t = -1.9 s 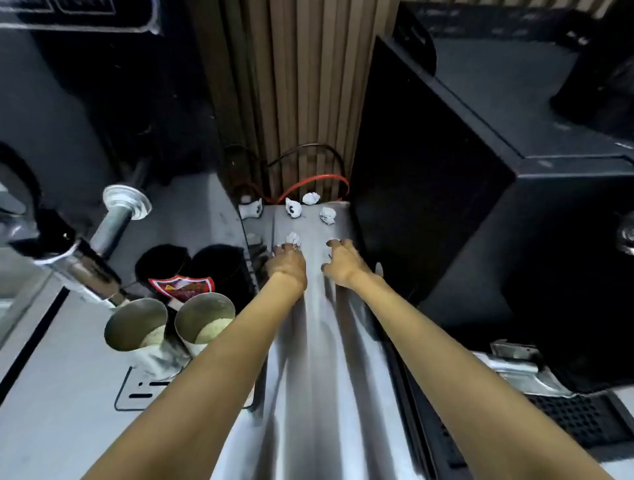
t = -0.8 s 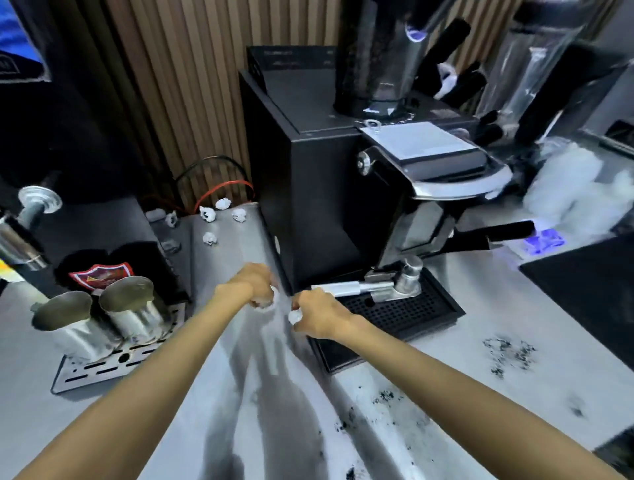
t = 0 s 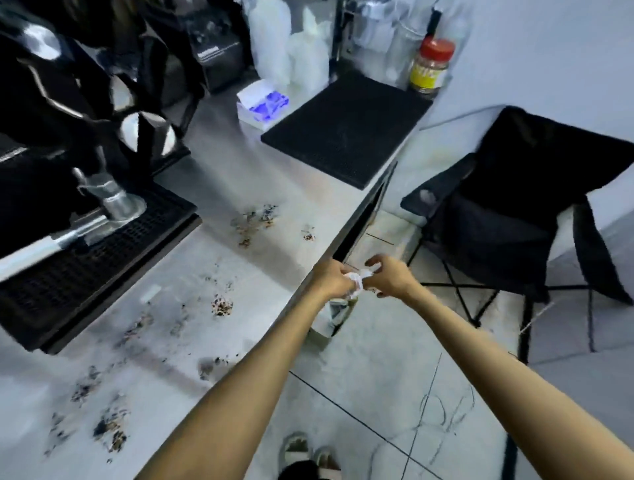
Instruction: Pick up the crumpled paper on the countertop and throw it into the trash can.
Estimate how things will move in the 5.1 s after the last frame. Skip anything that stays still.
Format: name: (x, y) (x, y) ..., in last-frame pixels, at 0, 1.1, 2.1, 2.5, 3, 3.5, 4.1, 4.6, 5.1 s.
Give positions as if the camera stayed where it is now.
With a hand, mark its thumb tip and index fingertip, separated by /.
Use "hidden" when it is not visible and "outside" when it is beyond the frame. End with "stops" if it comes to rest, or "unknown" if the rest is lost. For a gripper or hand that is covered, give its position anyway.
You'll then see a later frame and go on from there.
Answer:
crumpled white paper ball: outside outside outside hidden hidden hidden (181, 261) (374, 288) hidden
crumpled white paper ball: outside outside outside outside hidden hidden (214, 247) (386, 275) hidden
left hand: (357, 281)/(358, 276) (363, 251)/(358, 244) outside outside outside outside (180, 265)/(193, 258) (374, 290)/(375, 284) (337, 295)/(335, 283)
right hand: (360, 282)/(366, 266) (373, 241)/(378, 240) outside outside outside outside (208, 258)/(205, 247) (383, 278)/(385, 274) (341, 293)/(347, 285)

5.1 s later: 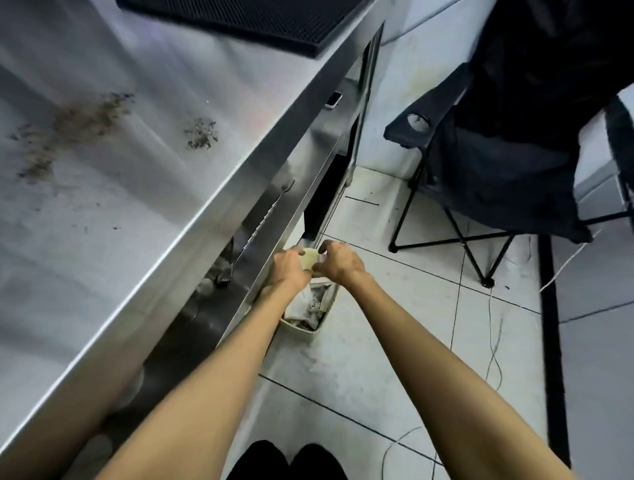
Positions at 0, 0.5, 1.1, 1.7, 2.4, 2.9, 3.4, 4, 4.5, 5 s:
crumpled white paper ball: outside outside outside outside outside hidden hidden hidden (353, 256) hidden
crumpled white paper ball: outside outside outside outside outside outside hidden outside (367, 206) hidden
left hand: (309, 270)/(304, 253) (368, 212)/(356, 195) unknown
right hand: (314, 266)/(323, 253) (369, 178)/(379, 169) unknown

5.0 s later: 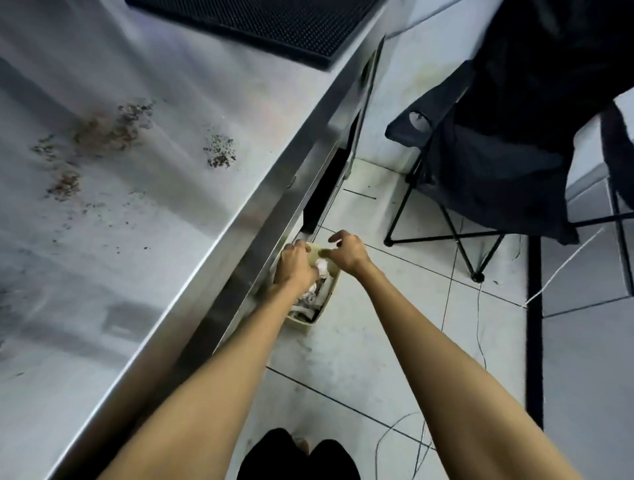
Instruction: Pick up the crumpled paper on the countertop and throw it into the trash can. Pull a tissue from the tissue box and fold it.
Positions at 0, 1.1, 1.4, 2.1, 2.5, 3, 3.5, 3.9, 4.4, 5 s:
left hand: (317, 265)/(308, 248) outside outside outside outside outside outside outside unknown
right hand: (319, 253)/(330, 242) outside outside outside outside outside outside outside unknown

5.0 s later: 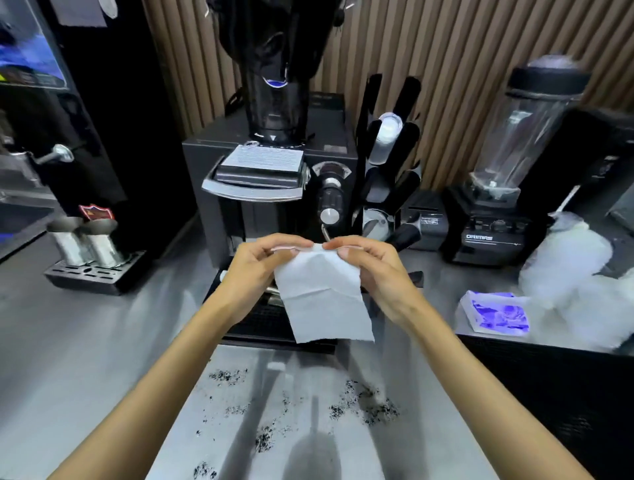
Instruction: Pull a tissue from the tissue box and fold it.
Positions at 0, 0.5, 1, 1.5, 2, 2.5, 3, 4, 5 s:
white tissue: (323, 294) (256, 315) (137, 248) (134, 221) (119, 210) (134, 213) (130, 217) (140, 219) (142, 217)
left hand: (300, 250)/(315, 248) (243, 268)/(247, 248) (128, 225)/(136, 224) (129, 199)/(122, 191) (108, 186)/(112, 186) (129, 198)/(126, 195) (125, 197)/(133, 185) (135, 202)/(134, 196) (133, 204)/(124, 201)
right hand: (336, 250)/(323, 248) (270, 266)/(264, 263) (156, 226)/(146, 227) (151, 196)/(147, 196) (146, 188)/(139, 193) (157, 205)/(154, 203) (149, 199)/(149, 191) (160, 202)/(156, 202) (162, 202)/(157, 201)

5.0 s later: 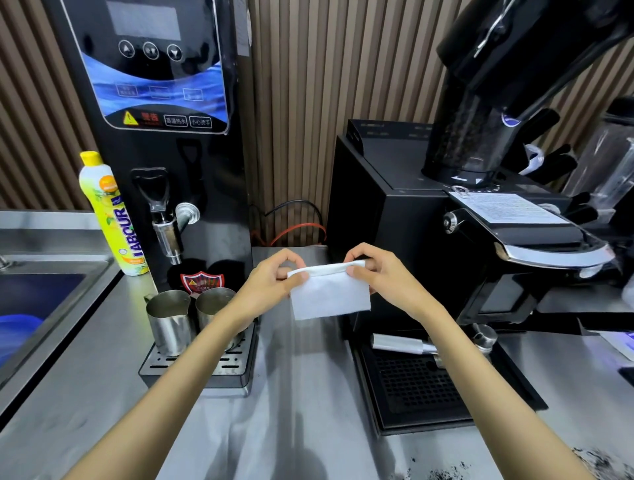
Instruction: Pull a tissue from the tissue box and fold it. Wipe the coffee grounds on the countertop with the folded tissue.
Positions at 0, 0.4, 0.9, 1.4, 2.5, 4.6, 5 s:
white tissue: (330, 290) (330, 284) (324, 280) (322, 282) (317, 275) (299, 257) (304, 282)
left hand: (307, 273)/(306, 273) (307, 265)/(320, 264) (301, 269)/(304, 268) (300, 275)/(307, 262) (292, 276)/(296, 271) (283, 257)/(286, 254) (292, 284)/(291, 282)
right hand: (347, 267)/(344, 267) (353, 261)/(346, 266) (345, 266)/(341, 265) (344, 272)/(339, 264) (342, 274)/(336, 270) (314, 250)/(311, 250) (322, 274)/(317, 275)

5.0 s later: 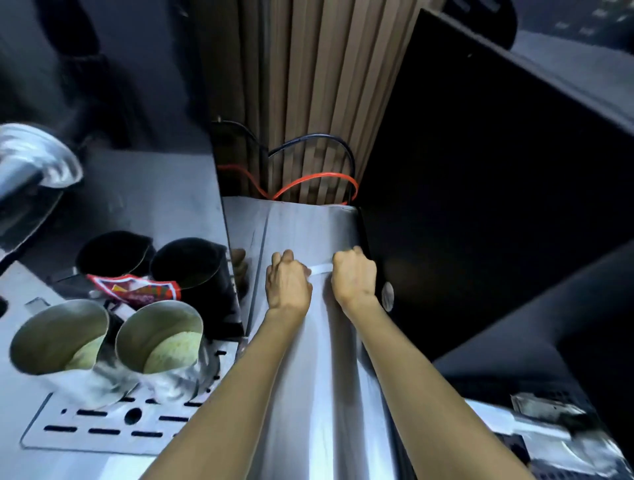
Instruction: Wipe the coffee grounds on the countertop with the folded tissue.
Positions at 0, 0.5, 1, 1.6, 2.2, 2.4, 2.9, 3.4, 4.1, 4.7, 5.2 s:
white tissue: (320, 269) (319, 323) (289, 251) (312, 303) (323, 303) (320, 324) (327, 428) outside outside outside outside
left hand: (303, 272)/(300, 266) (288, 325)/(290, 314) (279, 275)/(284, 267) (296, 323)/(302, 315) (308, 308)/(303, 299) (302, 324)/(305, 313) outside/(297, 474) outside outside outside outside
right hand: (350, 262)/(340, 259) (351, 316)/(340, 312) (306, 238)/(296, 235) (332, 284)/(323, 281) (357, 291)/(344, 290) (354, 313)/(343, 313) (367, 415)/(354, 406) outside outside outside outside

